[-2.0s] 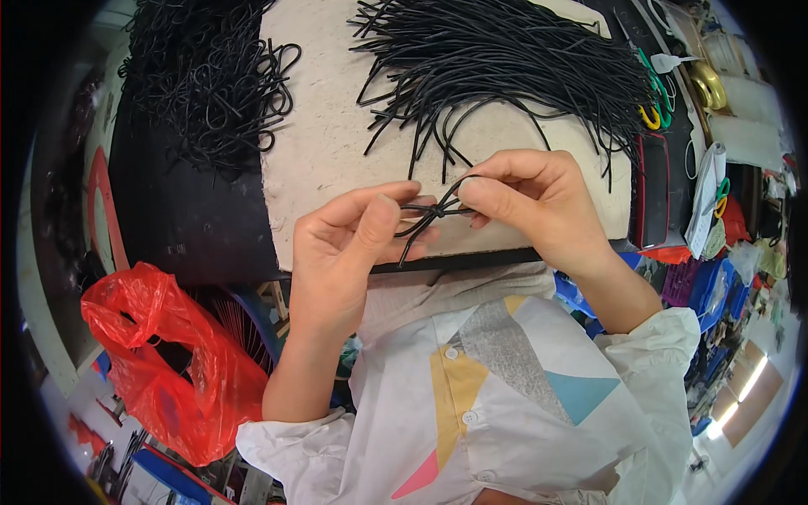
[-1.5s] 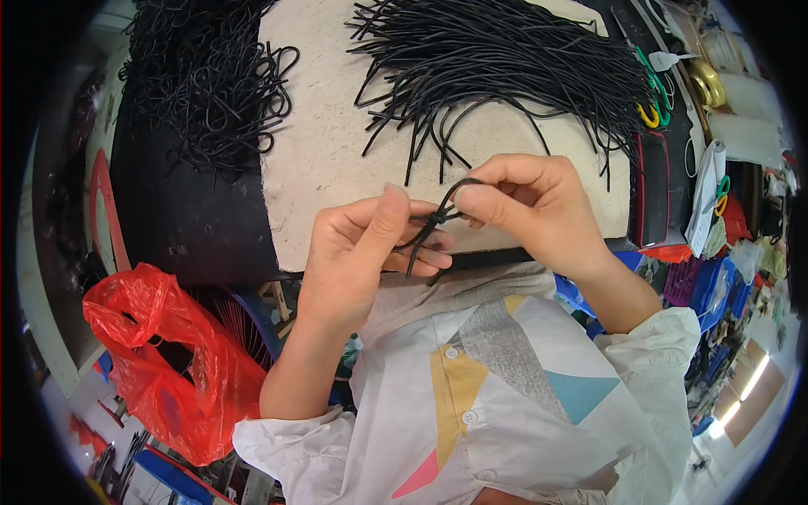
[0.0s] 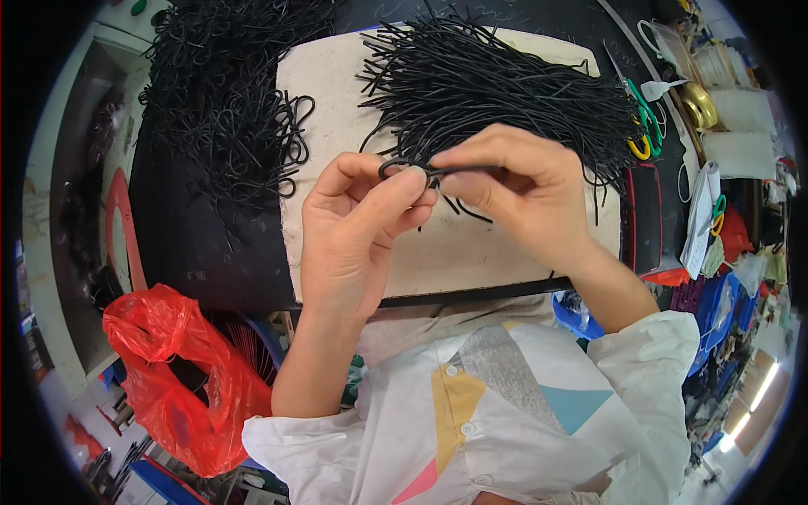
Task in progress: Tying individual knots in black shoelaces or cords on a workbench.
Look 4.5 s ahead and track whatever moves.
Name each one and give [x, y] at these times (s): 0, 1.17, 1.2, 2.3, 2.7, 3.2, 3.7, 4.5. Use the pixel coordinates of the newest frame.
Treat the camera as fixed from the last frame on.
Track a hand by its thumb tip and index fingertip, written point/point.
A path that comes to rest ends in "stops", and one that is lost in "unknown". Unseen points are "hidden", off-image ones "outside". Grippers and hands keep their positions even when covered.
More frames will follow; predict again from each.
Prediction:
black cord: [431, 173] [437, 252] [443, 260] [449, 254] [446, 245] [442, 241] [447, 252] [438, 242]
left hand: [403, 178]/[396, 164] [447, 259]/[447, 244] [453, 267]/[451, 255] [435, 258]/[430, 238] [429, 258]/[421, 240] [419, 252]/[417, 233] [429, 249]/[432, 236] [420, 246]/[422, 230]
right hand: [455, 179]/[442, 162] [439, 215]/[430, 170] [433, 217]/[419, 173] [456, 239]/[446, 237] [471, 244]/[464, 236] [469, 225]/[460, 209] [468, 249]/[450, 214] [454, 254]/[456, 234]

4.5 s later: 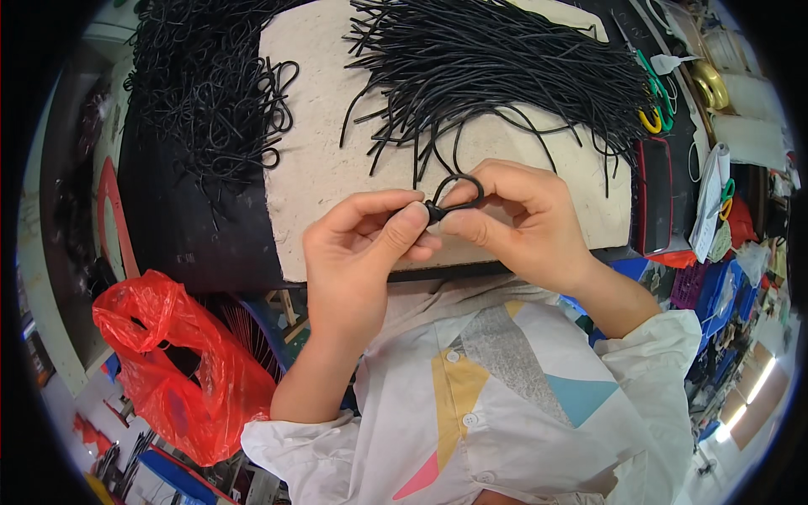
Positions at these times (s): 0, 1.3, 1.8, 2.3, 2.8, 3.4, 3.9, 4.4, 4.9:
black cord: [434, 211] [448, 209] [447, 218] [453, 231] hidden hidden hidden hidden hidden
black cord: hidden hidden hidden hidden hidden [456, 131] [453, 127] [415, 141] [429, 169]
left hand: [414, 216]/[417, 198] [423, 219]/[417, 176] [425, 221]/[421, 193] [442, 233]/[444, 236] [342, 187]/[349, 185] [419, 142]/[431, 117] [392, 133]/[394, 128] [425, 155]/[425, 115] [404, 183]/[400, 157]
right hand: [453, 225]/[454, 202] [469, 213]/[461, 195] [469, 198]/[454, 208] [467, 217]/[466, 225] [479, 180]/[472, 172] [484, 123]/[484, 112] [499, 134]/[488, 121] [458, 173]/[442, 145] [481, 185]/[482, 179]

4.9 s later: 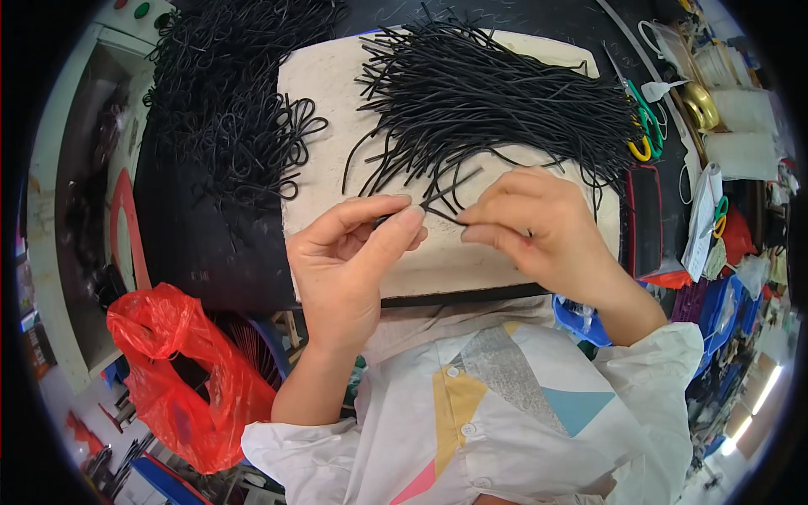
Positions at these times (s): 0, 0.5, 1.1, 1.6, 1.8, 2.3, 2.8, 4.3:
black cord: [429, 208] [436, 215] [417, 226] [447, 246] [446, 249] [449, 240] [440, 235] [435, 238]
left hand: [408, 220]/[405, 198] [431, 236]/[423, 209] [399, 240]/[402, 223] [441, 257]/[445, 239] [437, 249]/[435, 230] [434, 252]/[422, 238] [418, 241]/[416, 223] [416, 239]/[428, 225]
right hand: [475, 221]/[476, 216] [462, 215]/[475, 198] [457, 195]/[449, 185] [458, 243]/[447, 226] [462, 233]/[450, 225] [474, 237]/[466, 228] [470, 232]/[463, 209] [454, 243]/[447, 227]

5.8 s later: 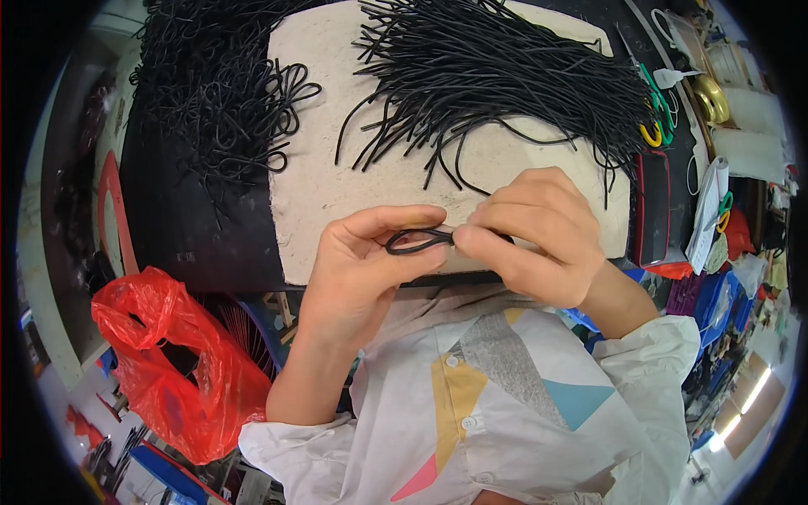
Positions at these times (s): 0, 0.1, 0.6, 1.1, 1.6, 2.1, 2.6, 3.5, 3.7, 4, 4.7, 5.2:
black cord: [448, 236] [455, 236] [449, 220] [473, 274] [462, 222] [460, 231] [452, 219] [459, 244] [274, 106] hidden hidden hidden
black cord: hidden hidden hidden hidden hidden hidden hidden hidden hidden [515, 113] [457, 181] [465, 202]
left hand: [435, 253]/[435, 211] [438, 256]/[432, 211] [403, 212]/[421, 205] [462, 277]/[463, 271] [444, 250]/[447, 225] [444, 266]/[450, 236] [400, 215]/[439, 223] [459, 253]/[460, 256] [283, 129]/[281, 109] [338, 136]/[331, 104] [431, 172]/[424, 142] [443, 216]/[439, 190]
right hand: [473, 234]/[470, 219] [471, 228]/[468, 222] [473, 209]/[463, 207] [470, 243]/[470, 265] [475, 224]/[467, 209] [466, 239]/[460, 223] [485, 222]/[470, 218] [488, 225]/[490, 223] [503, 134]/[506, 127] [522, 113]/[531, 105] [466, 189]/[466, 171] [483, 206]/[482, 207]

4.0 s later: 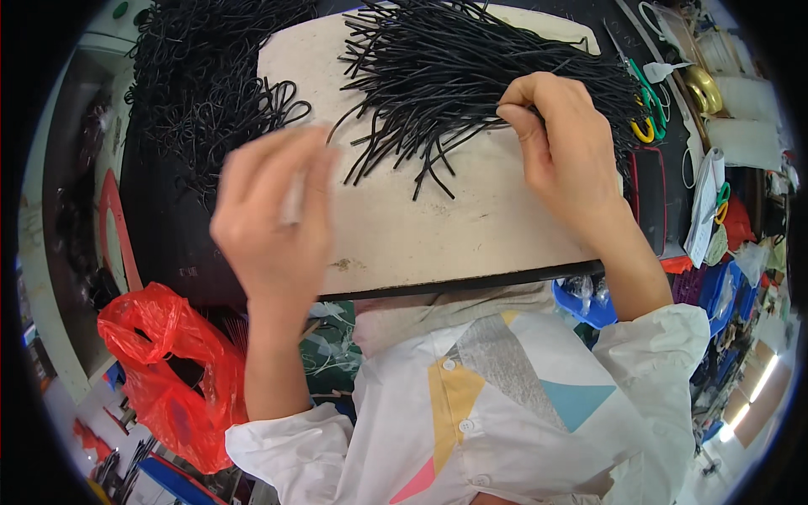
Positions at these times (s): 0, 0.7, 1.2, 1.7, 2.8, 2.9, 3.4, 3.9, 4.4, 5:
black cord: [500, 120] [443, 192] [451, 213] [439, 206] [399, 200] [419, 199] [450, 248] [452, 254] [444, 238] [445, 230]
left hand: [326, 153]/[316, 123] [416, 185]/[409, 155] [430, 227]/[425, 202] [426, 224]/[419, 200] [394, 224]/[396, 209] [401, 213]/[403, 200] [435, 254]/[435, 235] [433, 260]/[432, 246] [428, 250]/[424, 232] [419, 241]/[420, 221]
right hand: [508, 119]/[515, 111] [453, 199]/[452, 182] [470, 215]/[469, 217] [467, 206]/[478, 190] [456, 189]/[456, 172] [447, 248]/[451, 233] [447, 252]/[453, 235] [466, 235]/[452, 226] [466, 241]/[447, 227] [460, 215]/[452, 208]

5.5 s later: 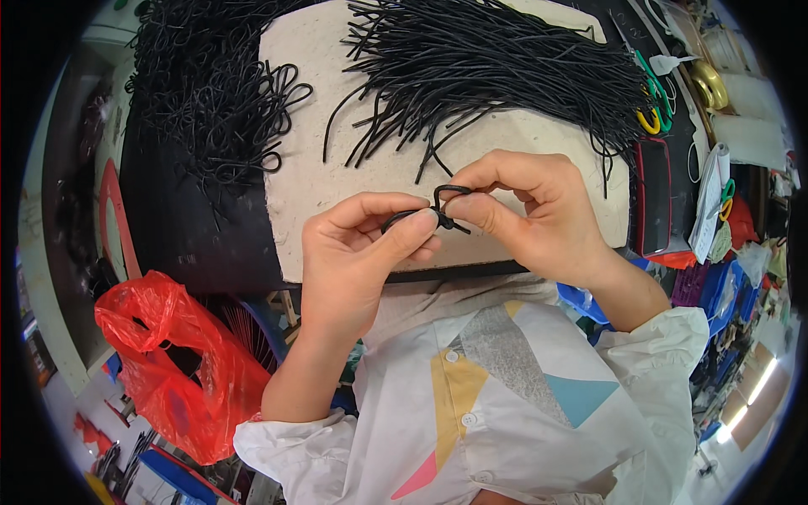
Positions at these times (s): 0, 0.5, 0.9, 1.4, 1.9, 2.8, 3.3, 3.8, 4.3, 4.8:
black cord: [442, 218] [433, 205] [429, 214] [429, 213] [421, 219] [450, 215] [446, 212] [416, 203] hidden hidden
left hand: [424, 220]/[423, 204] [412, 212]/[409, 193] [407, 215]/[414, 200] [401, 207]/[410, 198] [382, 202]/[392, 201] [432, 236]/[422, 190] [365, 198]/[404, 193] [365, 202]/[357, 180] [329, 145]/[322, 127] [423, 164]/[419, 142]
right hand: [464, 204]/[452, 191] [456, 209]/[452, 196] [454, 220]/[453, 204] [462, 226]/[459, 215] [461, 239]/[473, 225] [469, 211]/[464, 208] [478, 183]/[469, 192] [495, 155]/[478, 166] [499, 113]/[503, 112] [480, 148]/[487, 137]

